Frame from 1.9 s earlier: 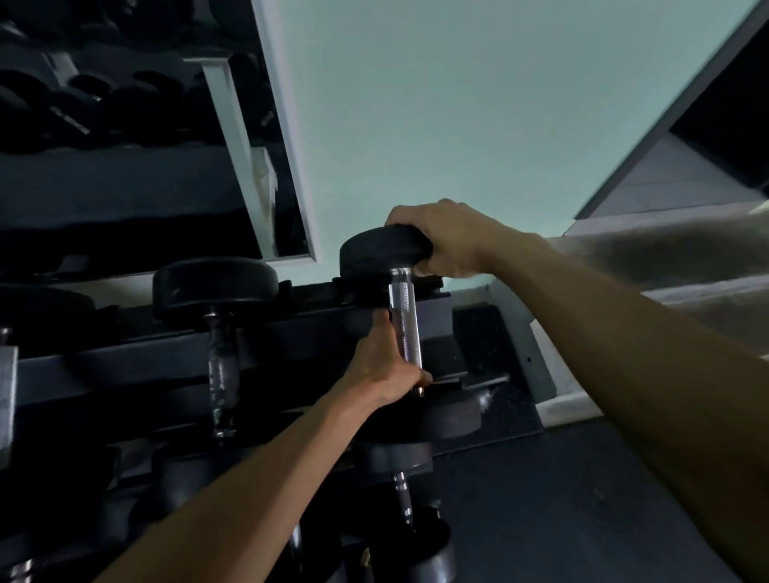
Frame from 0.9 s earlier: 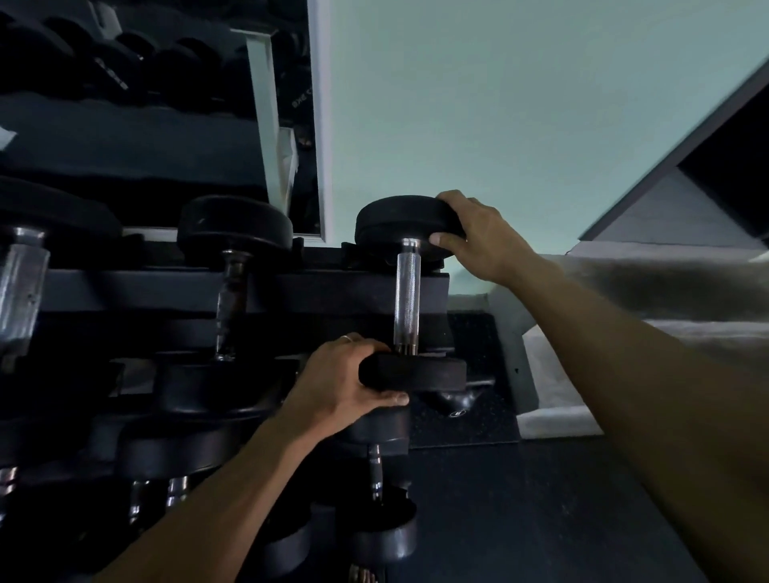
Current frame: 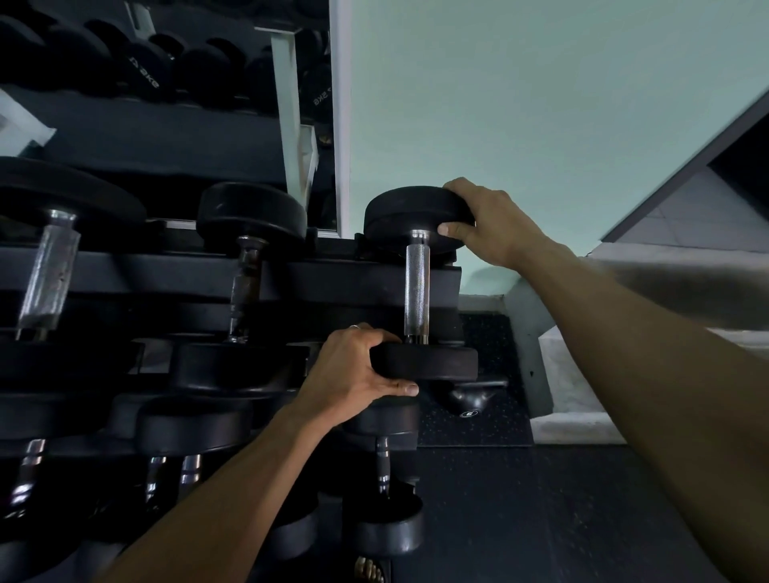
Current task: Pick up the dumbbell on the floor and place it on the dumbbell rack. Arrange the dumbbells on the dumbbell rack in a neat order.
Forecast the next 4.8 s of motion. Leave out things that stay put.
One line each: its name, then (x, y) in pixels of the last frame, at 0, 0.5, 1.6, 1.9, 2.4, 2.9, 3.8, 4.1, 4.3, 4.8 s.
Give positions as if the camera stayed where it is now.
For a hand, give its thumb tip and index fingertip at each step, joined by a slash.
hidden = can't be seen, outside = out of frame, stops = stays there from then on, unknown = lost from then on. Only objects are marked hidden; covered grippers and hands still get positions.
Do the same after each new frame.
black dumbbell with tarnished handle: (245, 291) (245, 291) (244, 290) (247, 276) stops
left hand: (422, 394)/(404, 343) (351, 398)/(340, 325) (209, 403)/(205, 337) (188, 400)/(183, 327) outside outside outside outside outside outside
right hand: (443, 228)/(443, 199) (367, 235)/(377, 178) (253, 231)/(247, 171) (207, 241)/(219, 177) outside outside outside outside outside outside

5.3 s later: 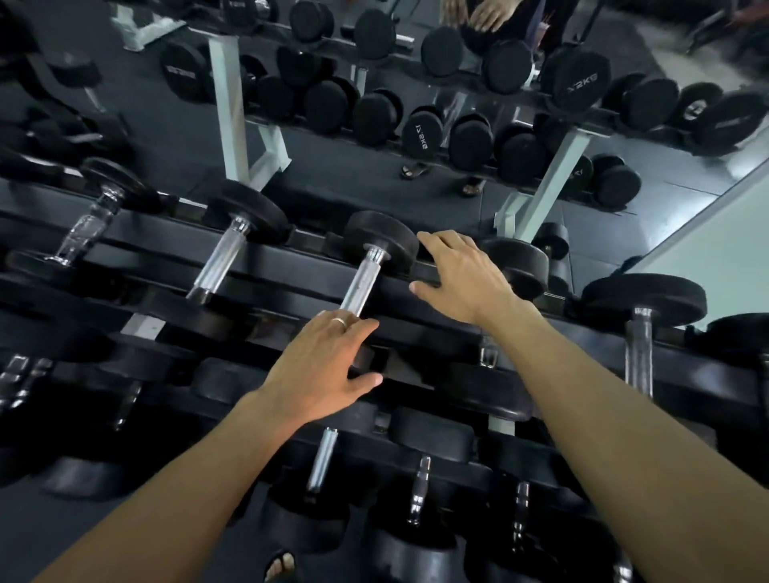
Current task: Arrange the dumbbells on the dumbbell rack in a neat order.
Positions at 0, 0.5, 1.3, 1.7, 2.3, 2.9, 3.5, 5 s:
left hand: (385, 375)/(376, 315) (331, 360)/(330, 300) (337, 365)/(334, 321) (334, 363)/(326, 298) (199, 326)/(199, 277) (182, 328)/(189, 283) (187, 330)/(189, 287) (46, 286)/(50, 252)
right hand: (413, 284)/(421, 230) (381, 253)/(399, 209) (380, 247)/(386, 216) (369, 241)/(383, 206) (251, 237)/(269, 191) (251, 222)/(256, 183) (248, 220)/(247, 182) (122, 193)/(131, 178)

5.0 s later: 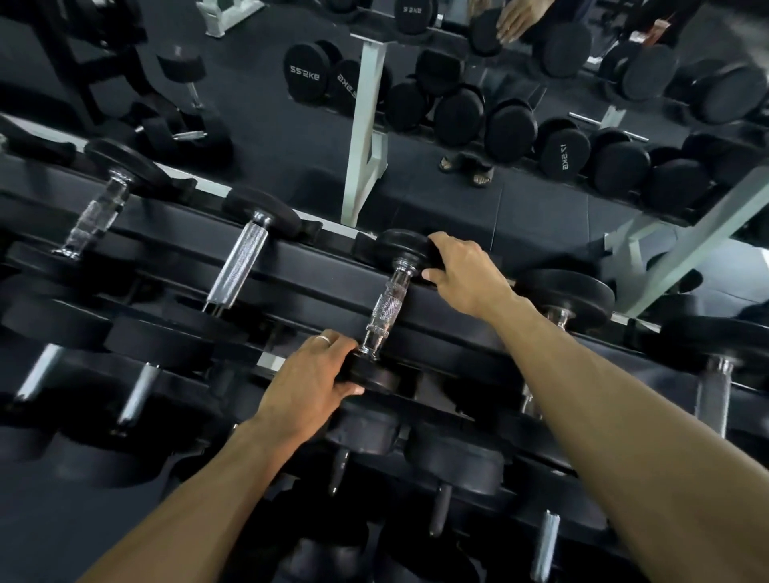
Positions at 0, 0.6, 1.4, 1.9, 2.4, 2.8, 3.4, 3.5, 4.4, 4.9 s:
left hand: (366, 388)/(359, 343) (367, 387)/(359, 347) (295, 380)/(282, 323) (192, 341)/(196, 287) (195, 328)/(200, 301) (196, 325)/(199, 297) (139, 316)/(144, 272) (116, 307)/(124, 266) (46, 276)/(61, 242) (43, 278)/(57, 245)
right hand: (426, 273)/(429, 252) (420, 268)/(422, 241) (316, 267)/(328, 220) (263, 236)/(279, 192) (266, 215)/(273, 203) (263, 214)/(271, 202) (195, 201)/(207, 161) (168, 196)/(186, 157) (122, 172)/(132, 156) (124, 171)/(135, 157)

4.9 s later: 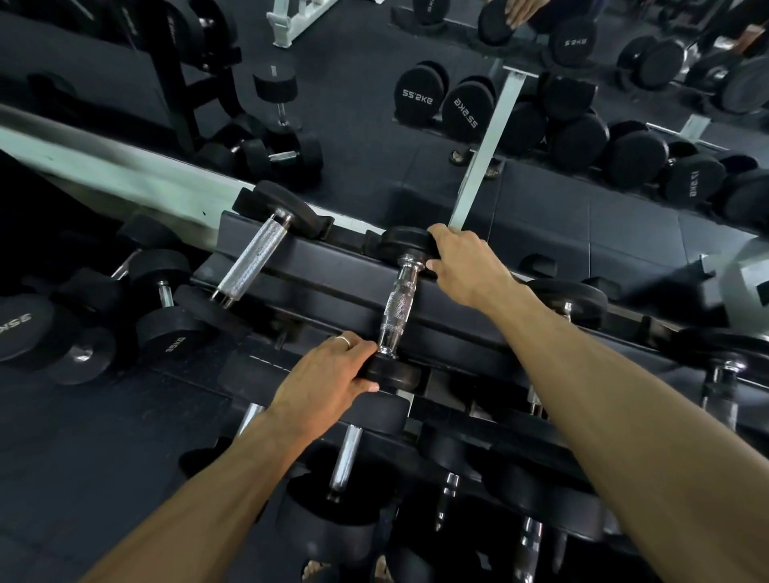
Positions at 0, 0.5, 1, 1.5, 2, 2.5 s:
left hand: (382, 383)/(378, 343) (366, 384)/(355, 323) (230, 344)/(227, 282) (218, 330)/(220, 300) (220, 325)/(221, 299) (217, 322)/(219, 295)
right hand: (431, 261)/(434, 243) (400, 251)/(404, 210) (290, 235)/(308, 190) (283, 214)/(291, 203) (277, 207)/(284, 194) (274, 206)/(283, 195)

